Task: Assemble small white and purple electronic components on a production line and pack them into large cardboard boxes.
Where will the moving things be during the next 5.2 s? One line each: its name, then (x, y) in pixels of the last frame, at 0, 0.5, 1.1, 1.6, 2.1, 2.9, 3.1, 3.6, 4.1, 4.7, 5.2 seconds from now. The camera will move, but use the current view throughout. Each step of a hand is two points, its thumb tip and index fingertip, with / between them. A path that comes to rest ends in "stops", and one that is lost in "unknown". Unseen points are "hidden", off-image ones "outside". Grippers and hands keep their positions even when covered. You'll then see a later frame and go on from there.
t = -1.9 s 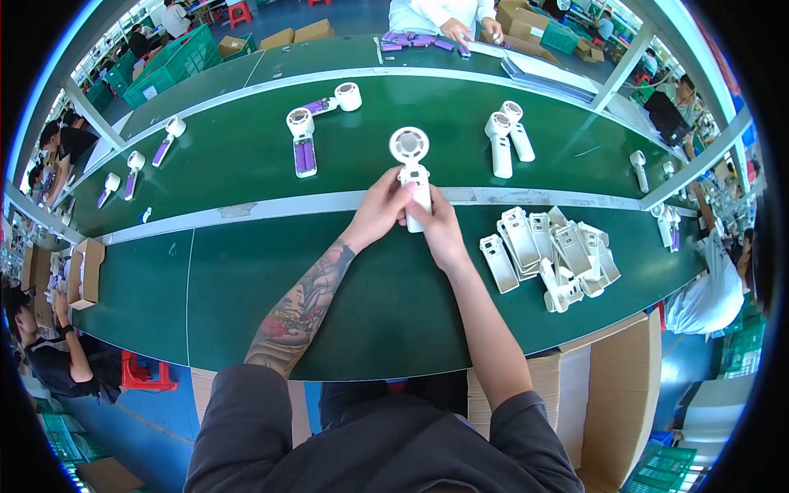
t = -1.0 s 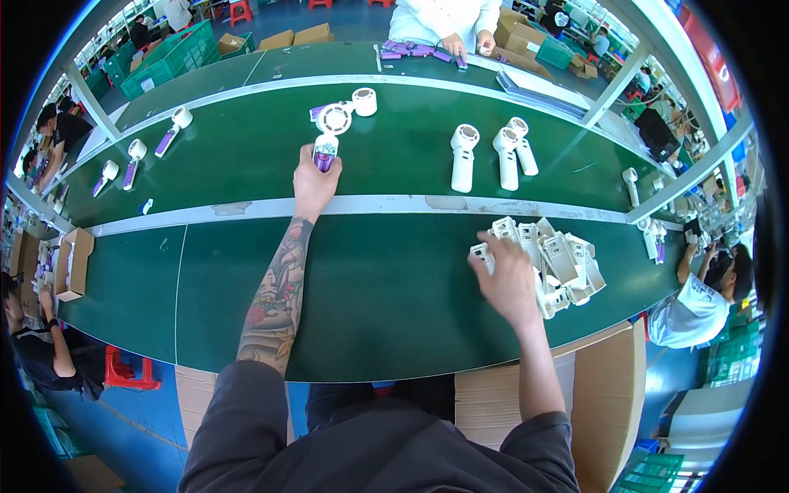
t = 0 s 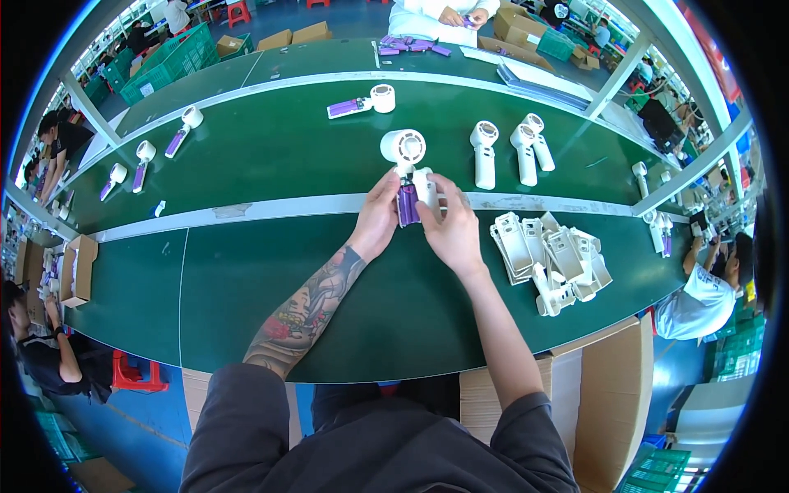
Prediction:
white handheld fan: (406, 174) (412, 178) (440, 171) (513, 132) stops
white handheld fan: (364, 104) (364, 104) (364, 104) (371, 105) (377, 158) (401, 170) (407, 170) (409, 168) (420, 170) (500, 126) (500, 126)
white handheld fan: (184, 129) (184, 129) (184, 129) (184, 129) (184, 129) (184, 129) (184, 129) (184, 129) (184, 129) (184, 129) (245, 110)
white plastic handle cover: hidden (506, 244) (506, 244) (474, 236) (472, 196) (424, 184) (415, 191) (408, 190) (411, 194) hidden hidden
left hand: (394, 175)/(409, 171) (413, 193)/(413, 175) (364, 147)/(356, 131) (358, 125)/(345, 111) (374, 159)/(384, 158) (387, 173)/(400, 170) (384, 173)/(399, 167) (400, 190)/(403, 178) (404, 192)/(404, 175) (334, 157)/(328, 139) (239, 137)/(223, 129)
right hand: (421, 213)/(429, 181) (409, 209)/(425, 173) (422, 204)/(408, 188) (486, 229)/(494, 209) (481, 188)/(477, 190) (418, 193)/(423, 178) (402, 199)/(415, 178) (392, 212)/(411, 178) (399, 209)/(416, 173) (463, 205)/(473, 185) (505, 245)/(505, 231)

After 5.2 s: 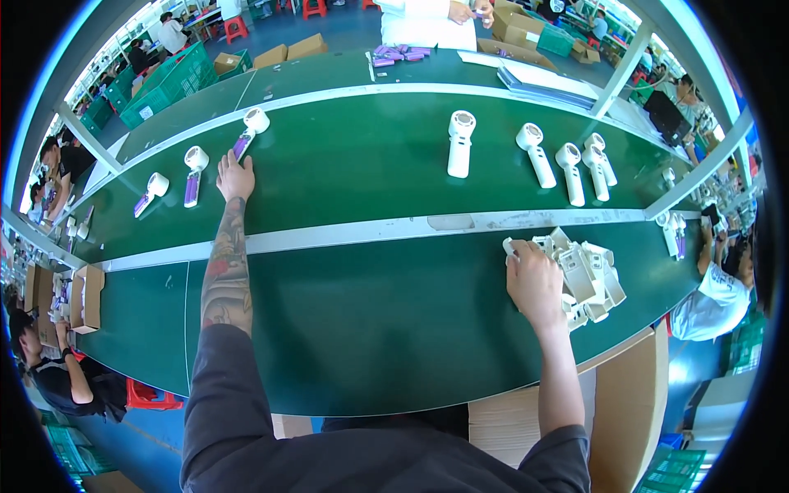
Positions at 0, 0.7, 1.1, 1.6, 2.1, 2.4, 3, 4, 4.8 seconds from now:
white handheld fan: (248, 133) (328, 146) (408, 198) (414, 197) (410, 197) (429, 209) (503, 153) stops
white handheld fan: (194, 174) (194, 174) (194, 174) (194, 174) (194, 174) (194, 174) (242, 159) (420, 200) (431, 208)
white plastic handle cover: (512, 249) (426, 242) (423, 206) (415, 212) (414, 210) hidden hidden hidden hidden
white plastic handle cover: hidden hidden hidden hidden hidden (525, 270) (517, 259) (430, 207) (420, 218)
left hand: (245, 158)/(228, 151) (330, 146)/(343, 141) (394, 193)/(405, 190) (409, 199)/(419, 186) (421, 220)/(421, 196) (390, 193)/(391, 196) (256, 167)/(260, 162) (388, 189)/(401, 181) (416, 212)/(420, 193)
right hand: (519, 260)/(518, 246) (438, 253)/(433, 233) (419, 221)/(427, 201) (413, 229)/(423, 196) (410, 231)/(421, 195) (427, 229)/(417, 211) (519, 248)/(524, 228) (427, 212)/(432, 194) (414, 229)/(425, 191)

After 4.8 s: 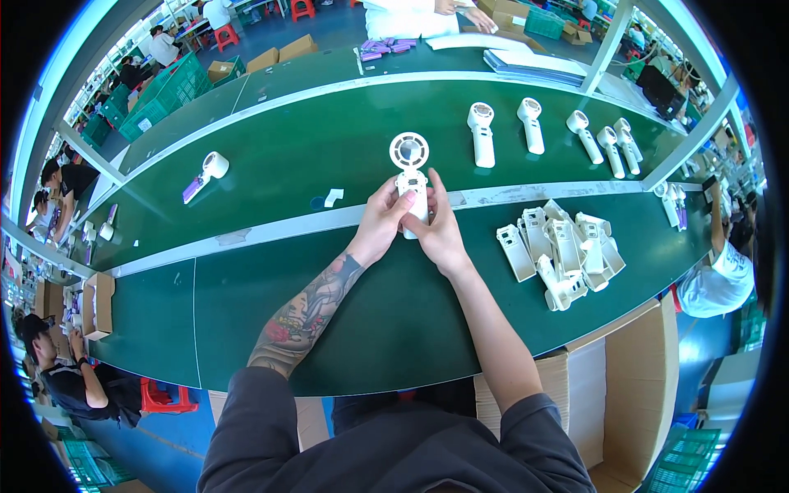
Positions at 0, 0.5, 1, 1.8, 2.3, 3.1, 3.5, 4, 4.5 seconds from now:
white handheld fan: (411, 181) (404, 182) (447, 121) stops
white handheld fan: (206, 176) (206, 176) (216, 168) (334, 156) (394, 178) (393, 171) (410, 184) (422, 140) (422, 140)
white plastic handle cover: (515, 253) (515, 253) (515, 253) (447, 235) (413, 194) (405, 183) hidden hidden hidden
left hand: (411, 196)/(413, 177) (405, 191)/(406, 187) (206, 190)/(190, 171) (342, 163)/(346, 153) (382, 184)/(394, 172) (413, 200)/(408, 173) (373, 185)/(379, 188) (377, 192)/(382, 193) (373, 212)/(378, 207)
right hand: (410, 213)/(418, 175) (414, 214)/(419, 183) (472, 203)/(477, 189) (459, 250)/(449, 231) (409, 216)/(413, 180) (410, 218)/(409, 176) (409, 206)/(398, 199) (462, 109)/(447, 91) unknown

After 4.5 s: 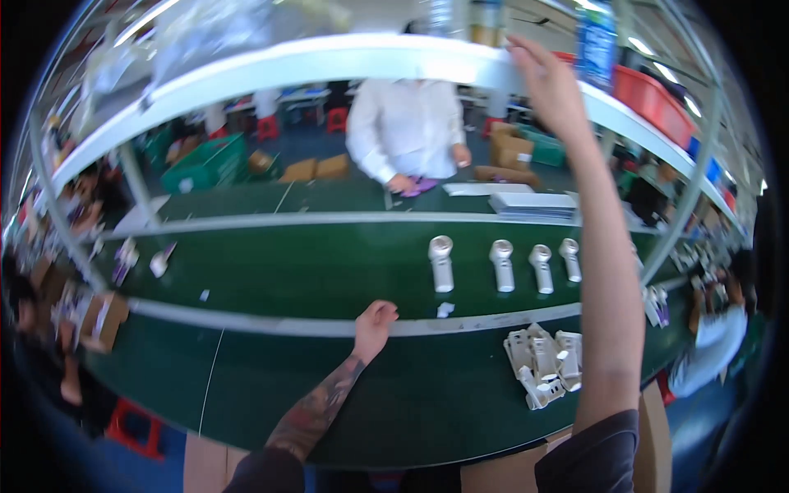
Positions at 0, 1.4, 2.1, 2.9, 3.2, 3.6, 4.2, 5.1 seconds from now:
thin green cutting tool: hidden (248, 403) (251, 399) (247, 492) outside outside outside (531, 11)
left hand: (390, 312)/(394, 308) (251, 405)/(249, 406) (253, 404)/(252, 406) outside outside outside outside (239, 467)/(223, 465)
right hand: (518, 53)/(517, 32) (258, 398)/(240, 396) (260, 386)/(246, 384) (270, 352)/(260, 348) (273, 347)/(262, 342) unknown

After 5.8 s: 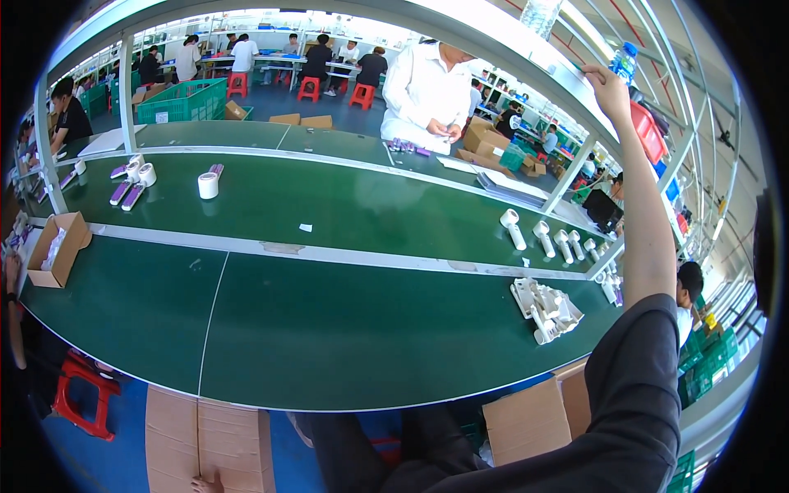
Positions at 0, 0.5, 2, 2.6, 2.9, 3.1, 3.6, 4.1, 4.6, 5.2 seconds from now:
large cardboard box of covers: (207, 446) (223, 478) (238, 483) (228, 481) (228, 481) (228, 481) (228, 481) (228, 481) (228, 481) (234, 478)
white foam packing sheet: hidden hidden (283, 474) (293, 472) (410, 438) (564, 345) hidden hidden hidden hidden
white foam packing sheet: hidden hidden outside outside outside outside outside (459, 420) (629, 386) hidden
left hand: (210, 470)/(194, 475) (274, 489)/(257, 490) (300, 492)/(292, 490) outside/(257, 491) outside outside (277, 492)/(270, 485) (542, 441)/(553, 428) (213, 452)/(225, 449) outside/(206, 484)
right hand: (592, 74)/(586, 71) (557, 30)/(553, 25) (322, 464)/(301, 466) (314, 460)/(299, 456) (447, 409)/(430, 406) (571, 338)/(559, 331) (595, 319)/(590, 313) (594, 341)/(563, 327) (565, 365)/(558, 352) (245, 452)/(232, 438)

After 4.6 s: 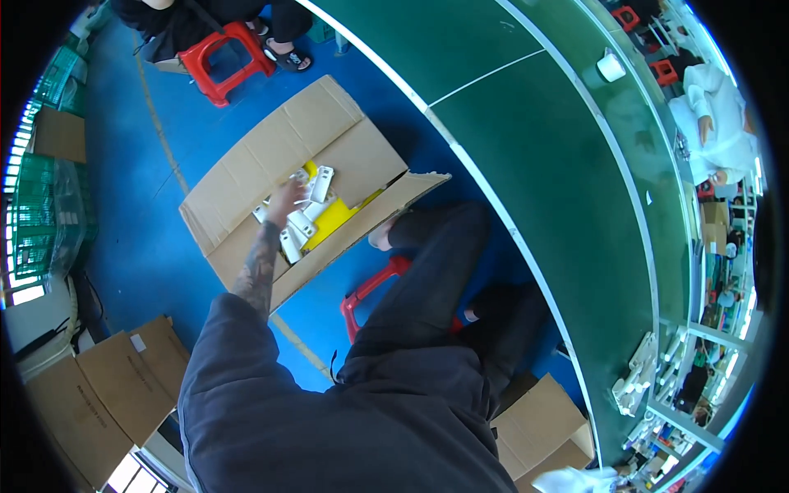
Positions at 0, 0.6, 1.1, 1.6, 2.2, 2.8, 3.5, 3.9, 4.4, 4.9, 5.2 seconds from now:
large cardboard box of covers: (302, 203) (297, 210) (296, 187) (301, 190) (297, 190) (323, 219) (314, 205) (304, 187) (305, 171) (313, 194) (313, 194)
left hand: (314, 176)/(323, 183) (248, 194)/(264, 195) (243, 178)/(254, 178) (265, 177)/(278, 174) (324, 44)/(348, 41) (215, 270)/(231, 269) (164, 245)/(174, 235) (181, 155)/(161, 184) (205, 115)/(190, 120) (246, 155)/(237, 142) (246, 164)/(238, 144)
right hand: (577, 413)/(583, 401) (359, 197)/(360, 179) (360, 188)/(369, 140) (361, 186)/(370, 138) (369, 167)/(378, 133) (367, 204)/(358, 180) (298, 301)/(275, 288) (302, 327)/(298, 316) (342, 356)/(324, 329) (339, 339)/(325, 330) (333, 316)/(330, 313)

